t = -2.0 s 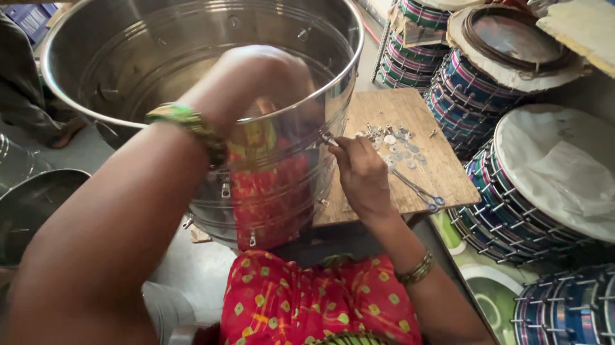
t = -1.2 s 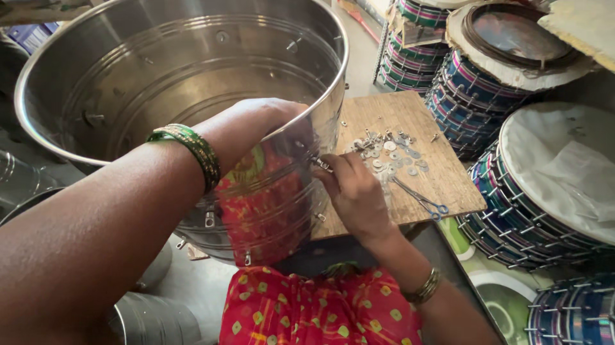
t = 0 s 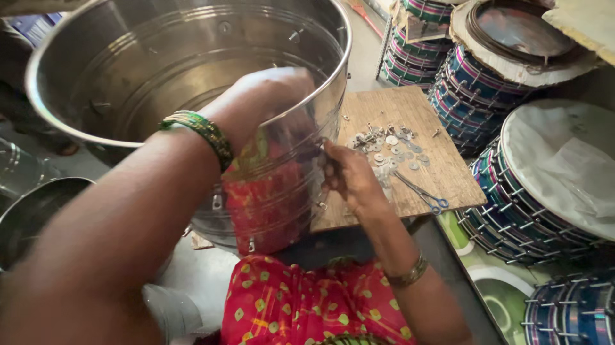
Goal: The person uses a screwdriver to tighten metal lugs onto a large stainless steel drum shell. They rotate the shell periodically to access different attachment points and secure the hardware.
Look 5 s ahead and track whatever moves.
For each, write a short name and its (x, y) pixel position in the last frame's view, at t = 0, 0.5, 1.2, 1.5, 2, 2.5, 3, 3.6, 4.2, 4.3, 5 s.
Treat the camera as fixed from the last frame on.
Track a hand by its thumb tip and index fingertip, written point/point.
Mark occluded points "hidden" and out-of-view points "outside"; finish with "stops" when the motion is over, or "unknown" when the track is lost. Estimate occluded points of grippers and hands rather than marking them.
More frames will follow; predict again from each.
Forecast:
large stainless steel drum shell: (207, 113) (200, 124) (209, 122) (214, 115) (209, 123) (195, 144) (184, 142) (187, 150) (224, 137) (228, 137) (138, 179)
left hand: (324, 90)/(311, 87) (358, 82)/(328, 84) (308, 136)/(306, 135) (318, 144)/(318, 145) (315, 87)/(320, 84) (196, 155)/(184, 148) (132, 141)/(127, 150) (176, 171)/(126, 162) (214, 253)/(164, 248) (215, 252)/(168, 248) outside/(87, 338)
right hand: (329, 143)/(325, 161) (322, 156)/(313, 178) (321, 166)/(327, 154) (327, 163)/(332, 149) (324, 156)/(331, 151) (326, 157)/(333, 146) (357, 140)/(359, 124) (357, 148)/(361, 137) (319, 234)/(315, 240) (325, 228)/(315, 234) (332, 197)/(314, 194)

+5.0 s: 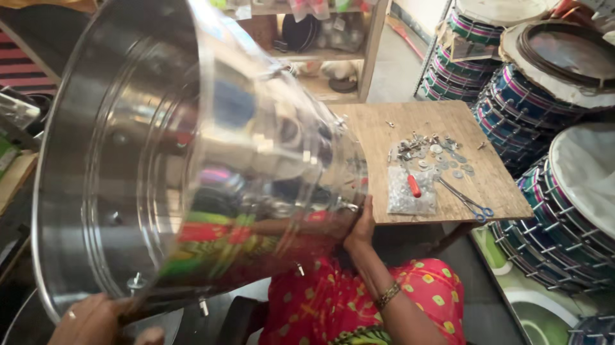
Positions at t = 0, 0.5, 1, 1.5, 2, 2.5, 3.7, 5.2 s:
large stainless steel drum shell: (192, 163) (126, 205) (77, 240) (95, 206) (261, 141) (298, 125) (276, 112) (276, 114)
red-handled screwdriver: (410, 178) (410, 178) (410, 178) (410, 178) (410, 178) (410, 178) (410, 178) (482, 181)
left hand: (157, 329)/(137, 309) outside outside (9, 336)/(21, 332) (141, 267)/(173, 260) (235, 239)/(252, 232) (264, 230)/(283, 232) (252, 139)/(201, 110)
right hand: (371, 197)/(352, 194) (355, 165)/(343, 177) (294, 175)/(284, 184) (348, 120)/(326, 133) (396, 68)/(403, 104) (238, 78)/(297, 90) (468, 146)/(472, 138) (530, 170)/(540, 157)

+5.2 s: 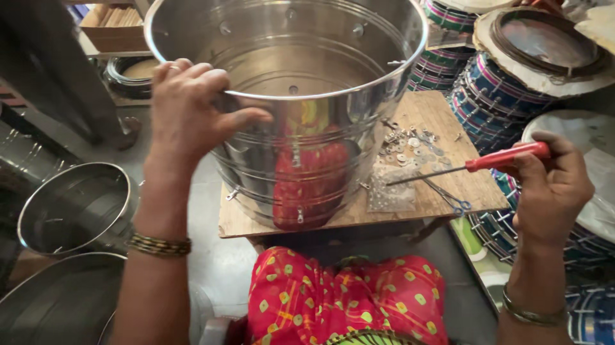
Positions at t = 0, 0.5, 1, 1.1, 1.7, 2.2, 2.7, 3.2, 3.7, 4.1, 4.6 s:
large stainless steel drum shell: (290, 101) (284, 105) (282, 106) (280, 106) (279, 104) (283, 107) (287, 106) (287, 106) (287, 106) (286, 112) (277, 117)
red-handled screwdriver: (476, 164) (459, 152) (377, 133) (360, 127) (295, 115) (335, 126) (361, 172) (302, 197) (216, 181) (244, 182) (271, 184)
left hand: (271, 124)/(220, 95) (303, 121)/(245, 115) (305, 116)/(254, 106) (304, 115)/(253, 107) (302, 116)/(252, 108) (301, 120)/(250, 114) (269, 196)/(264, 183) (289, 218)/(291, 209) (198, 194)/(185, 183) (203, 93)/(203, 67) (169, 111)/(190, 87)
right hand: (522, 149)/(531, 137) (522, 144)/(537, 132) (451, 102)/(465, 80) (425, 87)/(439, 66) (320, 84)/(312, 47) (356, 91)/(351, 71) (384, 178)/(383, 172) (302, 221)/(303, 214) (211, 201)/(185, 183) (222, 147)/(226, 135) (272, 205)/(269, 198)

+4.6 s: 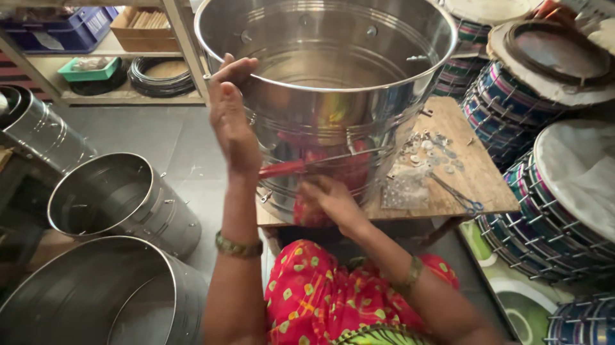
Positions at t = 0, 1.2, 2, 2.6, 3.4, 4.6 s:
large stainless steel drum shell: (323, 97) (328, 87) (325, 88) (325, 92) (333, 90) (332, 81)
red-handled screwdriver: (303, 166) (274, 127) (354, 127) (400, 127) (374, 161) (344, 176)
left hand: (226, 85)/(244, 64) (247, 133)/(241, 99) (265, 71)/(257, 60) (265, 79)/(256, 63) (294, 104)/(255, 60) (304, 116)/(261, 77)
right hand: (303, 186)/(298, 181) (274, 138)/(254, 118) (314, 96)/(315, 82) (444, 101)/(449, 98) (384, 173)/(387, 162) (341, 185)/(327, 186)

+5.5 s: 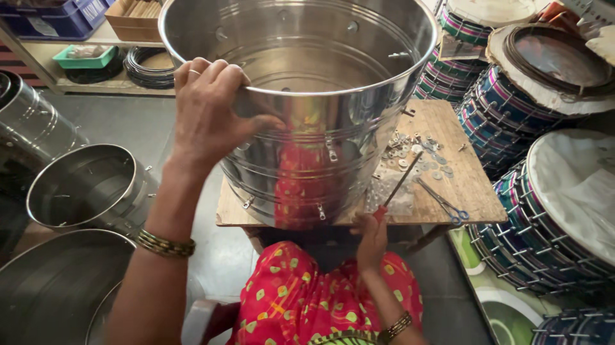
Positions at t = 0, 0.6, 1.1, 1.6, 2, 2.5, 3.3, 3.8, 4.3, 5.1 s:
large stainless steel drum shell: (299, 99) (303, 100) (286, 102) (275, 101) (272, 105) (274, 101) (302, 98) stops
red-handled screwdriver: (386, 204) (451, 179) (442, 151) (374, 130) (336, 124) (337, 114) (295, 188) (240, 116) (369, 153) (275, 170)
left hand: (282, 127)/(241, 90) (315, 108)/(282, 97) (292, 112)/(249, 94) (292, 114)/(248, 95) (291, 115)/(246, 96) (294, 115)/(246, 100) (274, 212)/(275, 198) (237, 133)/(226, 104) (309, 222)/(308, 208) (244, 188)/(227, 168)
right hand: (374, 217)/(364, 212) (442, 193)/(447, 179) (470, 156)/(476, 142) (396, 130)/(382, 123) (353, 132)/(340, 114) (367, 112)/(354, 103) (285, 199)/(280, 202) (256, 147)/(232, 115) (410, 146)/(418, 132) (295, 180)/(286, 160)

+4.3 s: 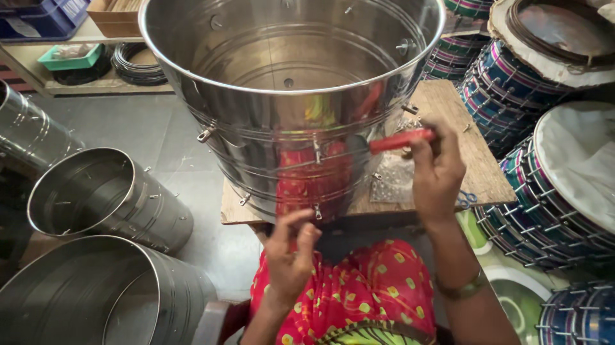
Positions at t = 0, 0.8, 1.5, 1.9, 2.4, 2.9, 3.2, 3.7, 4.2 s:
red-handled screwdriver: (371, 147) (271, 173) (347, 119) (367, 159) (326, 178) (305, 186) (302, 189) (302, 191) (267, 184)
left hand: (310, 224)/(308, 209) (238, 193)/(217, 172) (270, 107)/(240, 58) (236, 123)/(192, 71) (284, 120)/(227, 82) (269, 181)/(244, 162) (295, 214)/(295, 199) (296, 215)/(294, 202) (242, 204)/(222, 192)
right hand: (416, 137)/(423, 121) (293, 186)/(282, 166) (347, 88)/(363, 57) (394, 163)/(404, 151) (337, 199)/(333, 193) (301, 207)/(300, 206) (300, 208)/(300, 202) (340, 152)/(324, 139) (341, 155)/(339, 152)

